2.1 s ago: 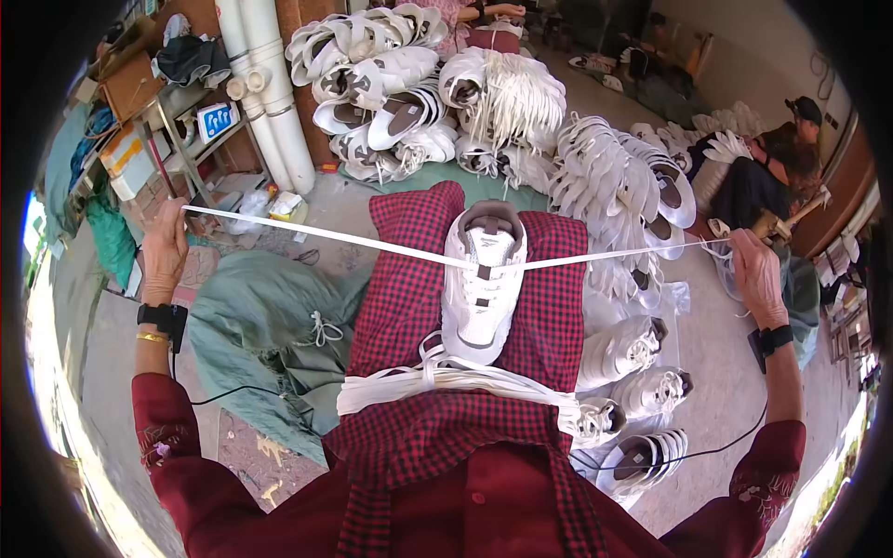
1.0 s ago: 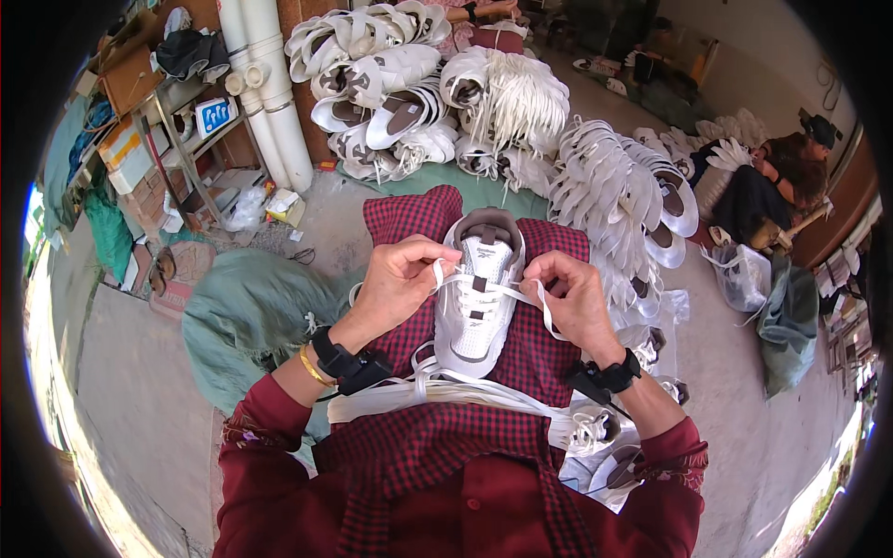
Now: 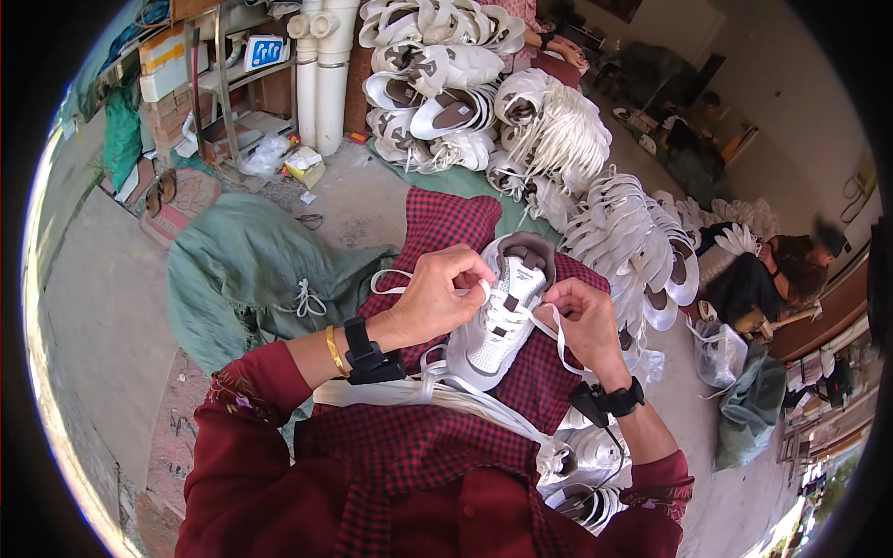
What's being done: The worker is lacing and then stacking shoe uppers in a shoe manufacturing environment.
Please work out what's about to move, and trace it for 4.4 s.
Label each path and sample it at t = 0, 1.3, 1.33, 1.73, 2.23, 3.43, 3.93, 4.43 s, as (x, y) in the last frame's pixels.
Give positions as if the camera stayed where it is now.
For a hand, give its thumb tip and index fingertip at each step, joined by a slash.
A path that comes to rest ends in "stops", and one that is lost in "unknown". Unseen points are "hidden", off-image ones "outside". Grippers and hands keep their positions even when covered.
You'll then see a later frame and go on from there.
left hand: (478, 287)/(489, 278) (458, 235)/(465, 237) (460, 236)/(467, 239) (448, 241)/(455, 246) (467, 255)/(470, 260) (463, 284)/(472, 276) (473, 281)/(505, 262) (518, 278)/(522, 274)
right hand: (540, 311)/(548, 304) (671, 283)/(671, 279) (681, 293)/(681, 289) (578, 316)/(568, 296) (583, 308)/(582, 306) (549, 306)/(539, 280) (541, 318)/(540, 285) (537, 320)/(540, 290)

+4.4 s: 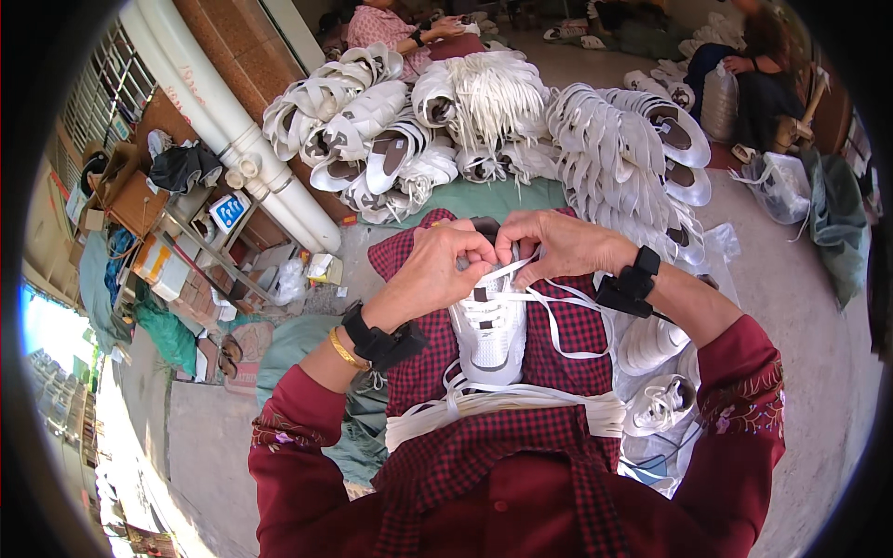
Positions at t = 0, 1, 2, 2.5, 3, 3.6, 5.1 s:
left hand: (482, 266)/(484, 260) (320, 236)/(319, 234) (438, 282)/(441, 257) (418, 281)/(417, 279) (378, 280)/(377, 265) (338, 293)/(339, 283) (495, 270)/(499, 265)
right hand: (522, 292)/(509, 264) (520, 265)/(511, 257) (539, 281)/(531, 270) (541, 272)/(538, 265) (569, 262)/(570, 251) (674, 221)/(667, 211) (525, 272)/(522, 265)

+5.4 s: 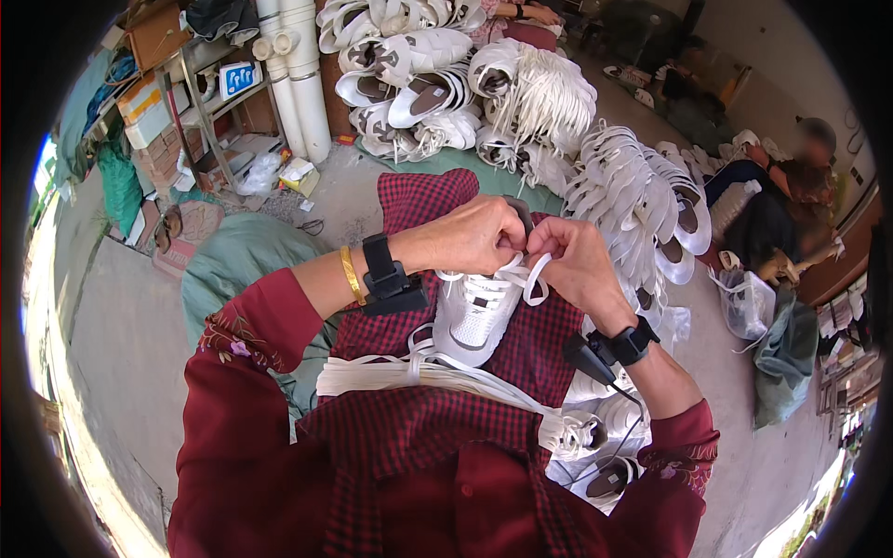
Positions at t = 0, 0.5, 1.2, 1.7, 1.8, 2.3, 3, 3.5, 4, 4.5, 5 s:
white shoelace: (502, 276) (504, 278) (481, 254) (470, 257) (475, 260) (466, 262) (468, 266) (472, 274) (468, 262) (479, 258) (473, 266)
left hand: (505, 254)/(508, 251) (509, 254)/(513, 253) (428, 203)/(431, 204) (400, 208)/(400, 197) (423, 218)/(423, 207) (456, 236)/(454, 232) (458, 238)/(454, 233) (468, 244)/(464, 237) (455, 224)/(458, 226) (409, 232)/(420, 216) (415, 265)/(423, 246)
right hand: (538, 266)/(537, 254) (536, 266)/(539, 260) (538, 257)/(539, 255) (591, 248)/(577, 232) (562, 242)/(544, 236) (494, 246)/(483, 215) (492, 247)/(482, 217) (489, 247)/(481, 214) (492, 238)/(490, 225) (528, 230)/(531, 214) (491, 248)/(502, 235)

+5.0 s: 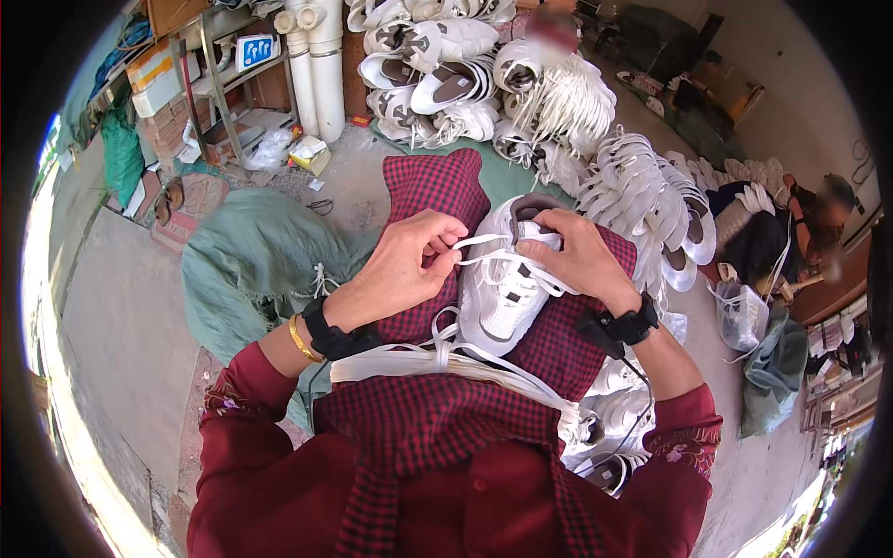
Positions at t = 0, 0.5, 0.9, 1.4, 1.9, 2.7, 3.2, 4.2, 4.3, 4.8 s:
white nested shoe uppers: (508, 279) (523, 264) (508, 280) (556, 253) (512, 278) (508, 273) (492, 293) (445, 289) (445, 289) (558, 139)
white shoelace: (508, 259) (582, 232) (544, 255) (616, 223) (533, 290) (507, 305) (480, 310) (411, 327) (414, 326) (445, 155)
left hand: (449, 254)/(459, 236) (457, 240)/(464, 235) (455, 236)/(465, 231) (483, 221)/(473, 237) (482, 209)/(478, 237) (460, 193)/(466, 212) (489, 255)/(495, 223) (403, 259)/(441, 222) (401, 261)/(438, 224) (349, 12)/(394, 22)
right hand: (525, 244)/(533, 231) (584, 220)/(578, 217) (557, 255)/(555, 235) (611, 232)/(607, 215) (548, 274)/(575, 233) (510, 276)/(549, 245) (549, 311)/(559, 270) (475, 334)/(478, 292) (472, 350)/(476, 308) (626, 246)/(632, 178)

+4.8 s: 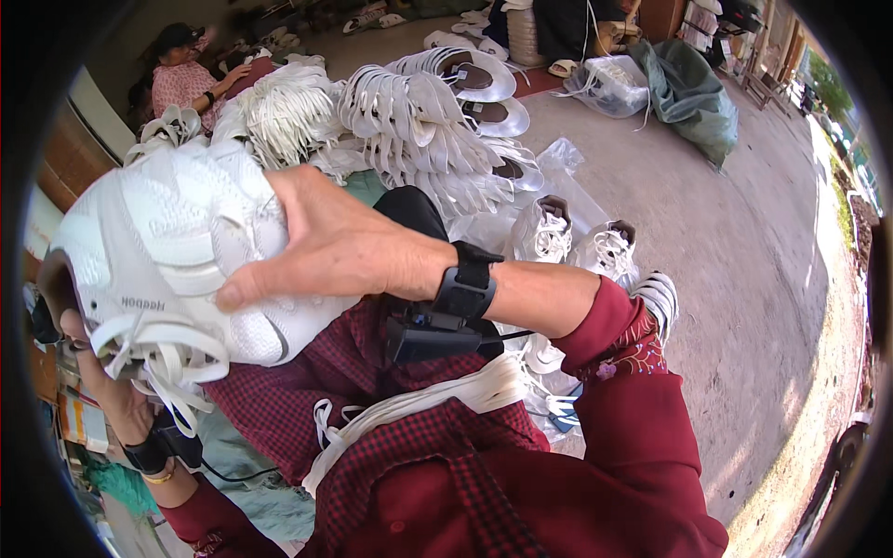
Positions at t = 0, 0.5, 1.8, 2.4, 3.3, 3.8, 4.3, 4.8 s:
white nested shoe uppers: (188, 258) (463, 194) hidden hidden hidden hidden hidden hidden
white shoelace: (165, 356) (447, 184) hidden hidden hidden hidden hidden hidden
plastic jug with red cap: hidden hidden (351, 334) (351, 334) (351, 334) (357, 321) (302, 354) (269, 357)
left hand: (84, 328)/(106, 283) (265, 251)/(280, 248) (278, 464)/(276, 441) (295, 463)/(292, 440) (310, 320)/(304, 284) (358, 333)/(350, 302) (299, 378)/(273, 362) (254, 384)/(245, 380)
right hand: (236, 302)/(220, 226) (475, 196)/(474, 183) (537, 272)/(535, 265) (557, 164)/(558, 168) (374, 244)/(380, 246) (421, 282)/(428, 302) (313, 304)/(340, 316) (326, 370)/(322, 319)

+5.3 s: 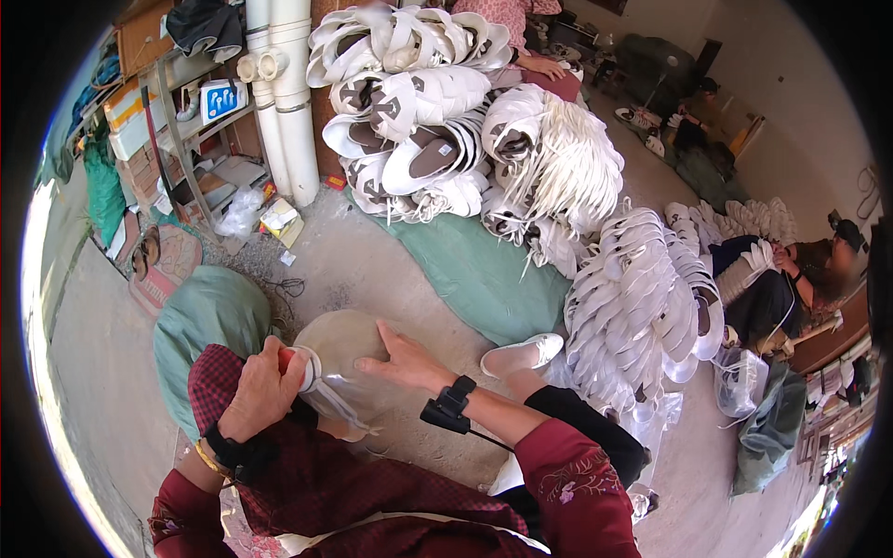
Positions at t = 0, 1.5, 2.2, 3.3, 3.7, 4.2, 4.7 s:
plastic jug with red cap: (342, 370) (384, 363) stops
left hand: (306, 370)/(289, 357) (207, 304)/(217, 286) (209, 328)/(243, 330) (412, 459)/(422, 397) (274, 390)/(268, 373) (579, 261)/(555, 240) (656, 447)/(642, 445)

